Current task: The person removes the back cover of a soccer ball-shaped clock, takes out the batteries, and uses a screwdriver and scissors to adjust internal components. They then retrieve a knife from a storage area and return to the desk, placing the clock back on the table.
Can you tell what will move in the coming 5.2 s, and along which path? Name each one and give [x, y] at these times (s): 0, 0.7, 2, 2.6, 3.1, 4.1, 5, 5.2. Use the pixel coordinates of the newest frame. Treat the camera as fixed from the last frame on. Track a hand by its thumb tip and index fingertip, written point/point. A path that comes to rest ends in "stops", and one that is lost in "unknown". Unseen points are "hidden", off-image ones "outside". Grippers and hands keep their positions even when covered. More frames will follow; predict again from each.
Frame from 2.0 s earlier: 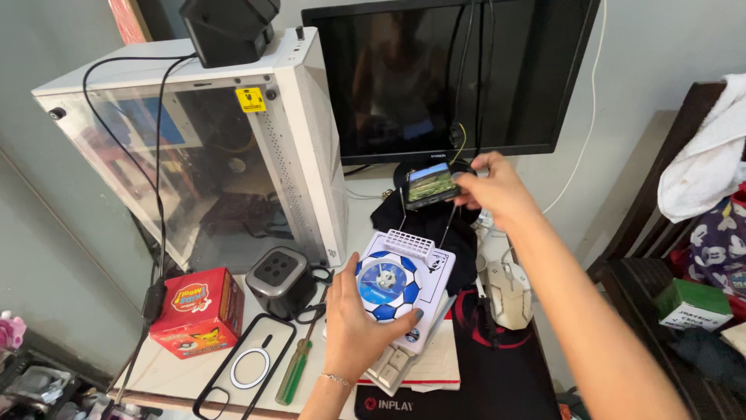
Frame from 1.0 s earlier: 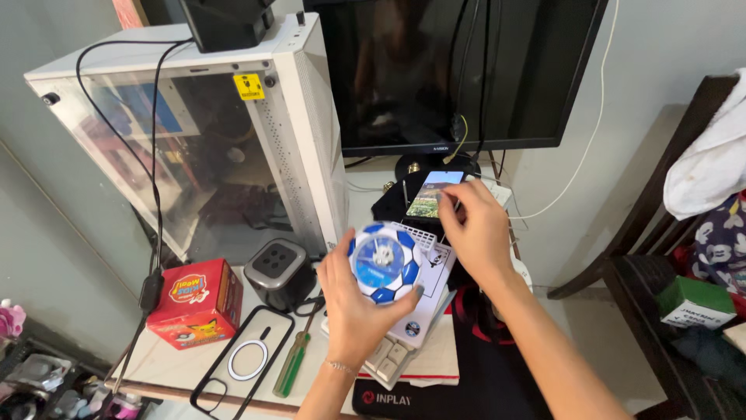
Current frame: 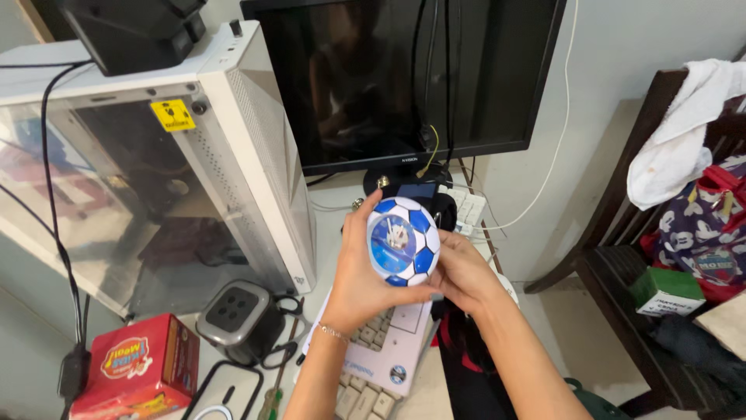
blue and white soccer ball clock: [403, 241] [385, 238] [380, 227] [408, 236] [411, 233] [419, 237] [412, 233] [408, 232]
left hand: [435, 293]/[375, 194] [411, 278]/[346, 185] [393, 269]/[362, 181] [427, 290]/[382, 186] [438, 291]/[381, 182] [445, 294]/[391, 185] [439, 290]/[380, 183] [435, 286]/[375, 182]
right hand: [424, 238]/[409, 239] [407, 239]/[395, 236] [400, 232]/[392, 242] [412, 228]/[397, 227] [418, 230]/[398, 225] [420, 220]/[400, 213] [417, 229]/[405, 226] [413, 229]/[402, 223]

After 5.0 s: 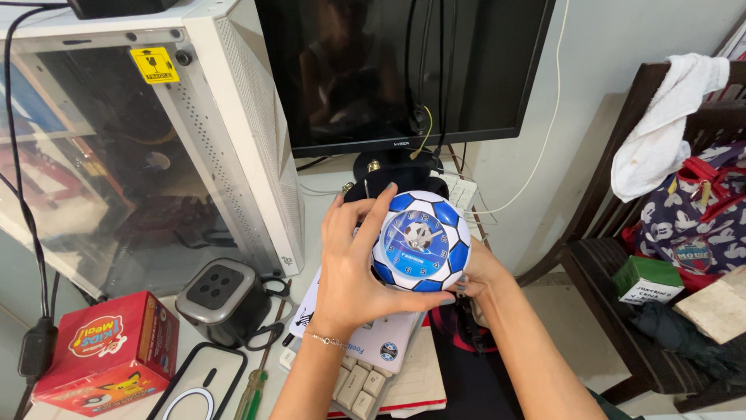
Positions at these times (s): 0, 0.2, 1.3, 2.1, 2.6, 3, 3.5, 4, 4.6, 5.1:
blue and white soccer ball clock: [420, 241] [416, 240] [375, 206] [377, 206] [375, 207] [380, 207] [379, 206] [381, 206] [381, 206] [400, 185]
left hand: [447, 302]/[391, 189] [443, 297]/[385, 188] [402, 236]/[336, 174] [404, 237]/[339, 175] [402, 239]/[337, 176] [408, 238]/[341, 175] [406, 238]/[341, 175] [407, 237]/[343, 174] [406, 234]/[345, 172] [386, 218]/[336, 164]
right hand: [423, 237]/[411, 233] [419, 237]/[408, 230] [406, 210]/[410, 188] [406, 210]/[410, 188] [404, 212]/[408, 189] [408, 212]/[414, 190] [407, 211]/[413, 190] [410, 211]/[416, 190] [408, 213]/[416, 188] [431, 196]/[441, 178]

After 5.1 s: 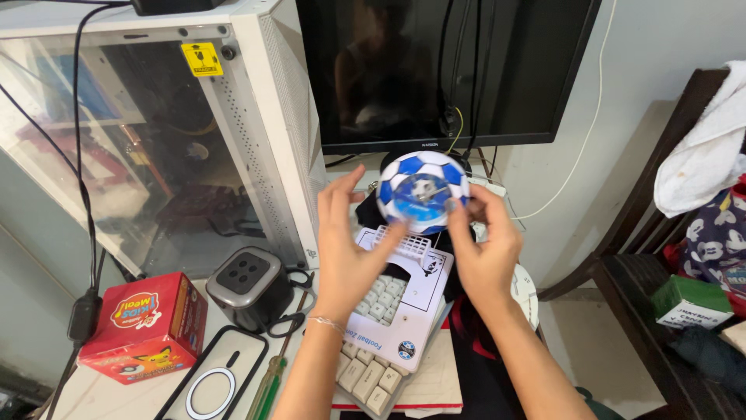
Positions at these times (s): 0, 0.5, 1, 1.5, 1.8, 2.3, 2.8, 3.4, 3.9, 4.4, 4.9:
blue and white soccer ball clock: [423, 192] [436, 185] [432, 184] [436, 184] [435, 183] [430, 183] [424, 185] stops
left hand: [407, 225]/[360, 169] [354, 197]/[352, 185] [357, 201]/[356, 187] [368, 199]/[364, 188] [370, 199]/[367, 185] [371, 198]/[371, 185] [385, 201]/[382, 182] stops
right hand: [453, 204]/[465, 187] [466, 196]/[477, 182] [463, 193]/[472, 178] [466, 193]/[476, 179] [466, 192]/[474, 177] [461, 192]/[470, 175] [454, 192]/[463, 176] [451, 188]/[459, 173] stops

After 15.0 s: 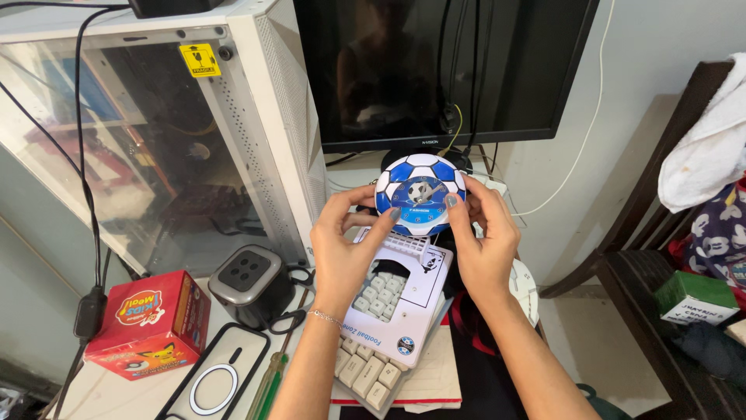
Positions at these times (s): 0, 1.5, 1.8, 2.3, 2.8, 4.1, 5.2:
blue and white soccer ball clock: [421, 195] [421, 194] [420, 193] [419, 196] [361, 211] [156, 368] [279, 294]
green-handled screwdriver: [281, 359] [281, 359] [281, 359] [281, 359] [281, 359] [281, 359] [425, 253]
left hand: [394, 215]/[377, 188] [394, 213]/[379, 187] [393, 213]/[376, 187] [392, 213]/[378, 185] [318, 196]/[369, 193] [82, 377]/[145, 329] [230, 272]/[291, 254]
right hand: [452, 200]/[460, 179] [454, 198]/[461, 178] [451, 197]/[459, 178] [449, 198]/[460, 183] [375, 269]/[381, 249] [270, 325]/[243, 318] [485, 269]/[516, 237]

